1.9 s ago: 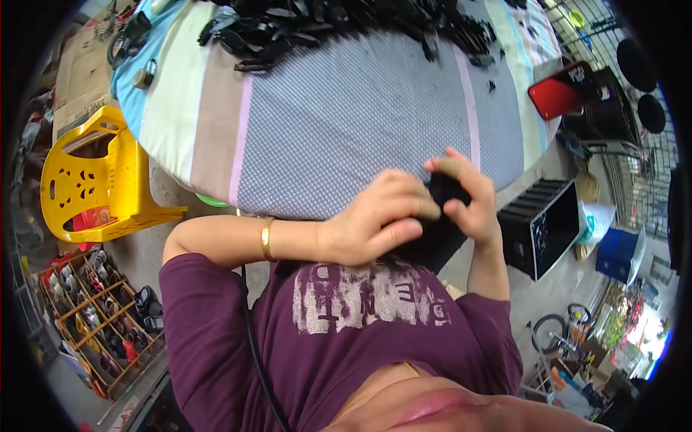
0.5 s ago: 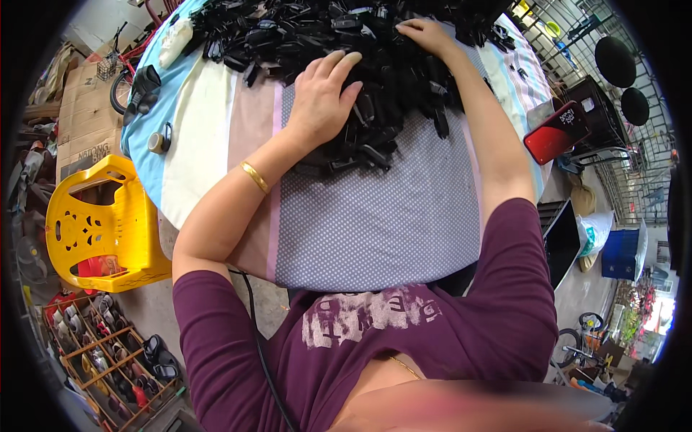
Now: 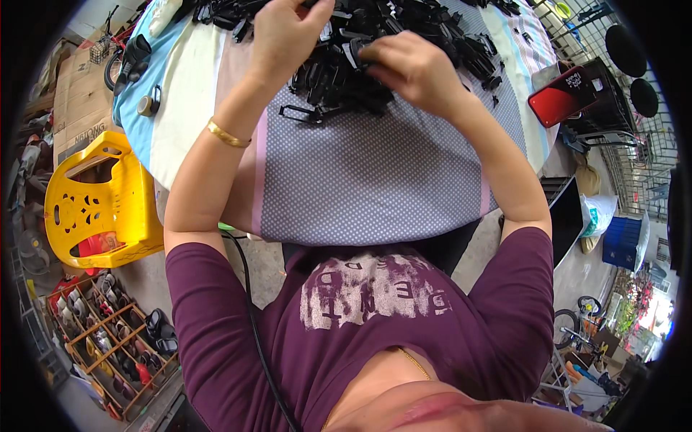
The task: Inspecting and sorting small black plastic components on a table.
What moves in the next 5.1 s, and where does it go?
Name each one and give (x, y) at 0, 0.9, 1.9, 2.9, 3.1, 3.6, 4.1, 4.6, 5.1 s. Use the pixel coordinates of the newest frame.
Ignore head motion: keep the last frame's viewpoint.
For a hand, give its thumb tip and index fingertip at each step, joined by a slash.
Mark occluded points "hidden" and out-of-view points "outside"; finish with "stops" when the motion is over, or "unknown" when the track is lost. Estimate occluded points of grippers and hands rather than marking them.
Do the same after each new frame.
heap of black plastic parts: (357, 54) (371, 48) stops
black plastic clip component: hidden (409, 80) (409, 79) (387, 80) (388, 87) (408, 141) (417, 171) stops
black plastic clip component: hidden hidden hidden hidden hidden (415, 99) (408, 73) (389, 73) (388, 78)
left hand: (323, 5)/outside (405, 165)/(409, 145) (367, 69)/(366, 44) (380, 82)/(382, 56) (379, 86)/(388, 65) (402, 156)/(415, 119) (382, 87)/(391, 66) (372, 83)/(384, 58) (374, 85)/(378, 57)
right hand: (374, 73)/(366, 54) (420, 85)/(398, 64) (420, 87)/(416, 69) (382, 97)/(390, 72) (378, 112)/(383, 91) (422, 108)/(426, 87) (418, 85)/(416, 60) (397, 92)/(395, 64) (389, 98)/(391, 72)

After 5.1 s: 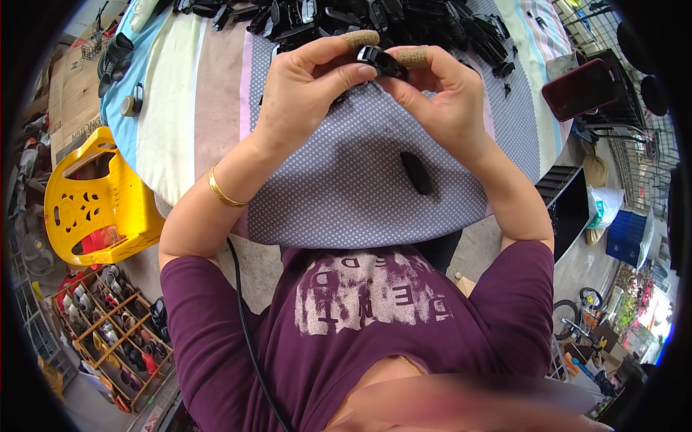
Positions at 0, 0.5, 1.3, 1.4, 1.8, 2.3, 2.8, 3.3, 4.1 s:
black plastic clip component: (382, 62) (379, 79) (367, 75) (379, 99) (412, 210) (378, 119) (420, 180) (409, 183) (393, 189)
left hand: (365, 71)/(370, 38) (362, 76)/(379, 50) (381, 89)/(390, 62) (395, 121)/(399, 94) (416, 231)/(416, 197) (396, 135)/(391, 113) (415, 193)/(421, 166) (403, 214)/(419, 186) (325, 108)/(324, 86)
right hand: (383, 86)/(385, 55) (373, 103)/(370, 86) (361, 115)/(365, 57) (371, 166)/(381, 22) (374, 244)/(316, 98) (366, 192)/(323, 74) (426, 142)/(364, 79) (266, 99)/(245, 84) (389, 76)/(375, 51)

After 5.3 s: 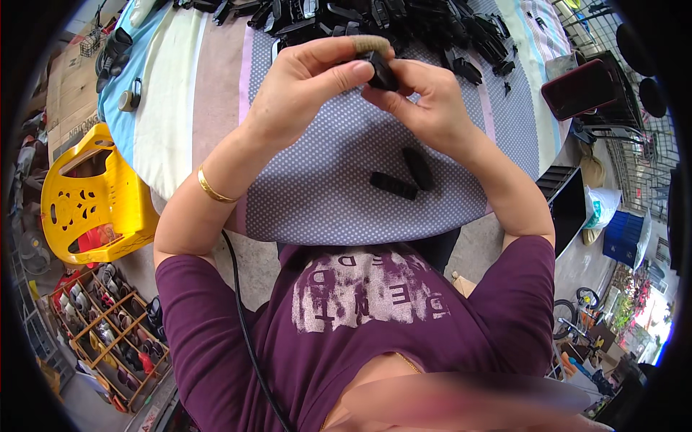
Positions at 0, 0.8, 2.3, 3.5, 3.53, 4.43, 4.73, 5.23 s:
black plastic clip component: (379, 71) (396, 148) stops
black plastic clip component: hidden (367, 75) (357, 65) (366, 58) (366, 58) (377, 82) (406, 162) (381, 167)
left hand: (369, 75)/(381, 46) (351, 83)/(362, 59) (338, 34)/(356, 27) (375, 81)/(367, 42) (374, 80)/(368, 42) (381, 98)/(390, 65) (395, 186)/(420, 168) (394, 151)/(399, 127)
right hand: (367, 99)/(367, 82) (399, 69)/(398, 51) (376, 89)/(364, 66) (382, 75)/(365, 48) (380, 75)/(365, 49) (367, 96)/(370, 76) (364, 65)/(343, 43) (339, 79)/(327, 63)

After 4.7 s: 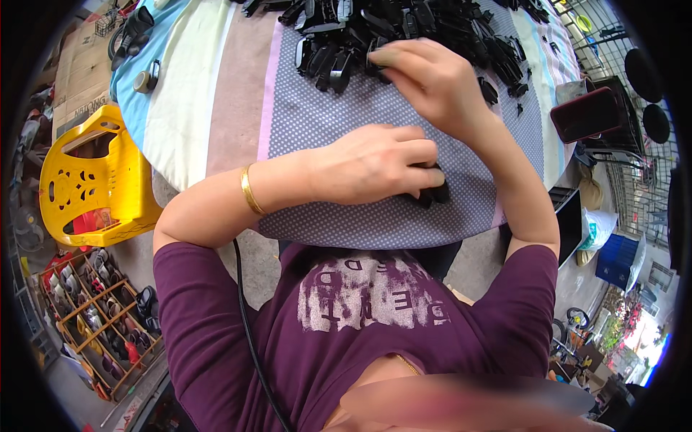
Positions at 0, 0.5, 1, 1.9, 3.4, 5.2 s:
black plastic clip component: (427, 173) (407, 176) stops
black plastic clip component: hidden hidden (325, 49) (383, 52) (402, 63) (410, 154)
left hand: (412, 195)/(438, 179) (417, 160)/(424, 138) (305, 51)/(325, 30) (371, 44)/(383, 39) (390, 72)/(400, 55) (380, 50)/(384, 24)
right hand: (391, 75)/(375, 51) (364, 85)/(354, 69) (369, 90)/(355, 63) (406, 52)/(395, 27) (416, 75)/(412, 57) (388, 66)/(394, 35)

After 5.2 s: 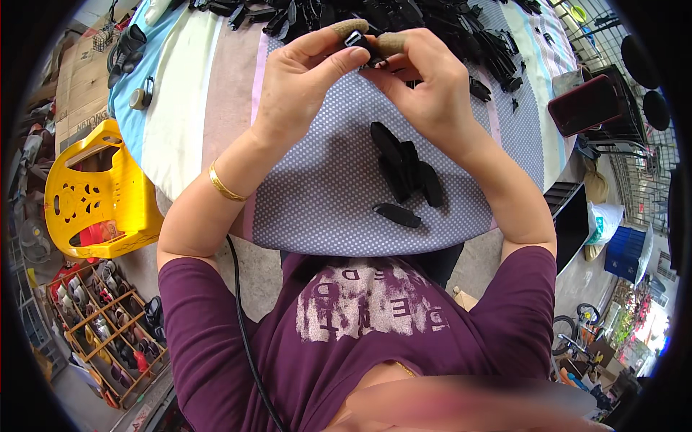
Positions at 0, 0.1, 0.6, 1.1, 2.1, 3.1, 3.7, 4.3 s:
black plastic clip component: (365, 49) (371, 53) (371, 65) (379, 152) (355, 195) stops
black plastic clip component: hidden hidden hidden hidden (411, 48) (405, 64) (397, 59) (388, 134)
left hand: (359, 54)/(362, 27) (357, 55)/(364, 29) (363, 67)/(373, 41) (396, 144)/(397, 123) (383, 70)/(387, 46) (383, 59)/(382, 30) (373, 51)/(384, 25) (395, 113)/(410, 80)
right hand: (370, 70)/(373, 38) (367, 72)/(371, 44) (363, 84)/(364, 60) (421, 82)/(432, 61) (409, 64)/(405, 35) (411, 55)/(396, 54) (388, 77)/(393, 73) (462, 45)/(456, 34)

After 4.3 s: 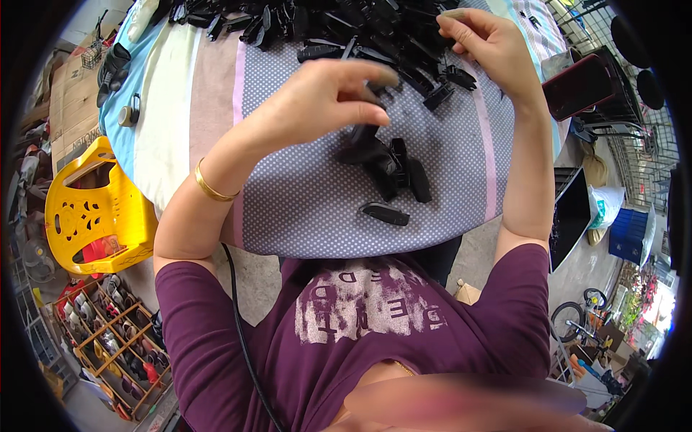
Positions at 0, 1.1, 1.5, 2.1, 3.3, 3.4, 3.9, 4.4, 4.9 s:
black plastic clip component: (364, 132) (352, 158) stops
black plastic clip component: hidden hidden (329, 38) (361, 44) (357, 54) (354, 45) (354, 104) (351, 111) (369, 108)
left hand: (374, 109)/(387, 74) (302, 35)/(306, 21) (334, 51)/(343, 37) (344, 59)/(349, 30) (350, 51)/(363, 27) (356, 51)/(367, 26) (386, 116)/(379, 92) (388, 114)/(378, 102) (394, 119)/(397, 103)
right hand: (438, 32)/(432, 22) (349, 102)/(329, 88) (383, 113)/(353, 87) (396, 32)/(364, 34) (348, 79)/(350, 56) (345, 77)/(343, 54) (330, 159)/(326, 24) (335, 143)/(317, 47) (423, 98)/(427, 75)

